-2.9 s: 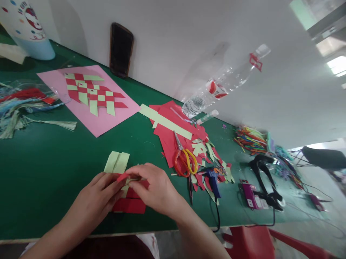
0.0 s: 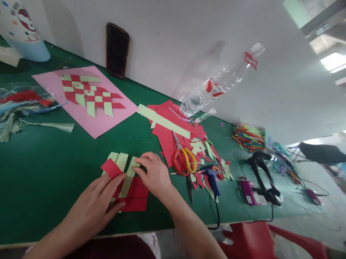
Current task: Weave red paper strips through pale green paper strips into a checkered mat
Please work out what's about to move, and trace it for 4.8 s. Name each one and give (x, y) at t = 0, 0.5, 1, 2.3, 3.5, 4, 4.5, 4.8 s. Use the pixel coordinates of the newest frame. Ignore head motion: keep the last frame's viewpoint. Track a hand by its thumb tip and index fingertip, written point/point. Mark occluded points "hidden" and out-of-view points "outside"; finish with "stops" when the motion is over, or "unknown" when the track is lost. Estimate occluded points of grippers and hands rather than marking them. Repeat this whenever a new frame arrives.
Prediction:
red and pale green woven paper mat: (126, 187) (125, 188) (125, 187) (125, 186) (126, 190) (125, 199) (125, 188) (125, 187)
folded red paper strip: (112, 169) (124, 181) (121, 183) (119, 181) (128, 182) (130, 191) (116, 193) (110, 198)
left hand: (120, 195)/(124, 178) (119, 193)/(124, 174) (120, 198)/(124, 177) (112, 194)/(118, 182) (116, 185)/(125, 176) (113, 183)/(118, 184) (112, 182)/(113, 187) (112, 184)/(119, 175)
right hand: (134, 166)/(133, 162) (138, 198)/(130, 204) (132, 169)/(131, 156) (133, 175)/(135, 158) (144, 188)/(135, 187) (137, 223)/(131, 222) (144, 183)/(145, 166) (134, 185)/(132, 175)

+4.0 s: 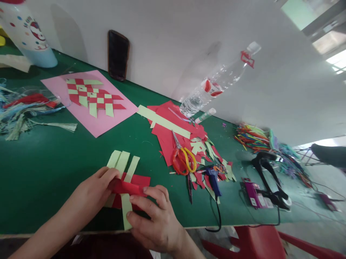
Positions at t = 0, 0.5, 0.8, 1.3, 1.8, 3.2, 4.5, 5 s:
red and pale green woven paper mat: (123, 196) (124, 185) (124, 184) (120, 188) (117, 184) (123, 186) stops
folded red paper strip: (129, 188) (115, 189) (109, 194) (130, 178) (123, 197) (132, 180) hidden (132, 183)
left hand: (112, 180)/(117, 182) (111, 179)/(113, 183) (111, 181)/(118, 173) (107, 175)/(117, 163) (109, 182)/(118, 179) (111, 179)/(117, 169) unknown
right hand: (135, 219)/(129, 218) (142, 180)/(143, 164) (133, 182)/(131, 172) (125, 183)/(128, 175) (123, 182)/(116, 175) (146, 168)/(137, 169) (128, 176)/(121, 177) (129, 179)/(124, 160)

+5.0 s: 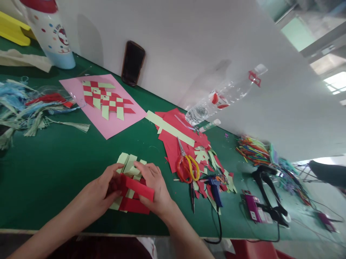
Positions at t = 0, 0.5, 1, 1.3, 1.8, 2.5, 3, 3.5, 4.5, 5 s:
red and pale green woven paper mat: (128, 190) (127, 189) (128, 190) (129, 190) (128, 194) (130, 188) (129, 189) (127, 189) (131, 197) (124, 189)
folded red paper strip: (138, 188) (140, 186) (139, 187) (137, 186) (128, 182) (107, 194) (109, 198) (113, 204) (136, 185) (122, 180)
left hand: (117, 187)/(122, 168) (117, 186)/(123, 178) (117, 186)/(126, 182) (119, 184)/(123, 178) (122, 186)/(125, 175) (117, 184)/(128, 177) (117, 187)/(128, 184) (125, 192)/(130, 191) (119, 187)/(127, 170) (121, 189)/(123, 182)
right hand: (135, 184)/(132, 164) (139, 172)/(138, 155) (144, 181)/(138, 165) (151, 179)/(144, 167) (134, 183)/(130, 165) (141, 179)/(144, 167) (143, 179)/(136, 177) (147, 195)/(138, 191) (145, 209)/(142, 207) (123, 196)/(125, 178)

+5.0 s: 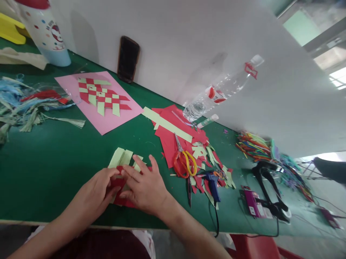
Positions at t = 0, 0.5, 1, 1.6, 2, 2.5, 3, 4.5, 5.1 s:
red and pale green woven paper mat: (119, 183) (127, 182) (124, 181) (126, 181) (124, 180) (124, 181) (99, 182) (96, 184) (86, 187)
folded red paper strip: (119, 175) (129, 155) (130, 157) (128, 154) (129, 132) stops
left hand: (116, 182)/(119, 176) (116, 184)/(121, 182) (108, 196)/(117, 185) (106, 193)/(116, 185) (105, 193)/(117, 184) (110, 199)/(120, 184) (77, 207)/(94, 190) (92, 223)/(97, 193) (47, 224)/(66, 206)
right hand: (118, 190)/(121, 172) (128, 166)/(131, 148) (125, 178)/(129, 163) (128, 150)/(126, 146) (140, 131)/(139, 130) (131, 189)/(133, 174) (120, 177)/(119, 162) (94, 167)/(84, 158) (97, 175)/(96, 158)

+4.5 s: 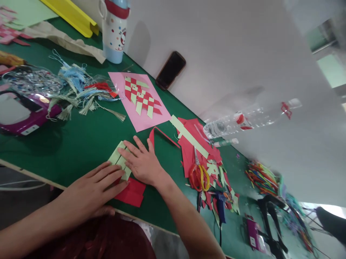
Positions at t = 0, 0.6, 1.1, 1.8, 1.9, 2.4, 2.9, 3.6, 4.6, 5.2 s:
red and pale green woven paper mat: (125, 176) (122, 177) (123, 176) (126, 177) (125, 177) (130, 179) (123, 176) (129, 180) (141, 180) (138, 180)
folded red paper strip: (155, 132) (155, 132) (155, 132) (155, 132) (155, 132) (155, 132) (155, 132) (155, 132) (162, 143) (146, 156)
left hand: (119, 210)/(126, 184) (86, 200)/(102, 189) (105, 191)/(113, 183) (106, 191)/(112, 183) (106, 191)/(112, 183) (107, 218)/(123, 212) (135, 214)/(142, 194) (105, 189)/(116, 174) (123, 175)/(132, 166) (149, 143)/(147, 139)
right hand: (125, 160)/(118, 149) (131, 169)/(132, 153) (115, 196)/(127, 173) (125, 197)/(132, 184) (125, 197)/(131, 185) (136, 177)/(128, 169) (118, 164)/(114, 150) (117, 165)/(114, 151) (173, 141)/(167, 133) (154, 166)/(144, 170)

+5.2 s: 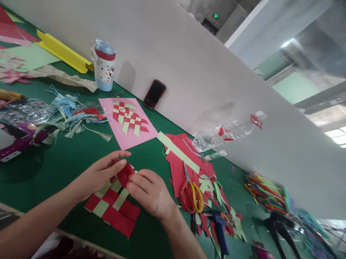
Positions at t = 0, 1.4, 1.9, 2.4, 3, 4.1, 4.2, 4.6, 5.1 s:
folded red paper strip: (125, 174) (128, 176) (132, 182) (129, 184) (130, 184) (135, 180) stops
left hand: (127, 160)/(129, 157) (104, 185)/(101, 185) (103, 187)/(102, 188) (101, 179)/(106, 183) (100, 178)/(105, 182) (107, 182)/(107, 184) (108, 183)/(108, 183) (108, 184)/(107, 185) (108, 184)/(107, 186)
right hand: (133, 185)/(122, 190) (130, 180)/(131, 169) (134, 176)/(134, 167) (133, 177)/(133, 168) (133, 177)/(133, 167) (139, 173)/(138, 165) stops

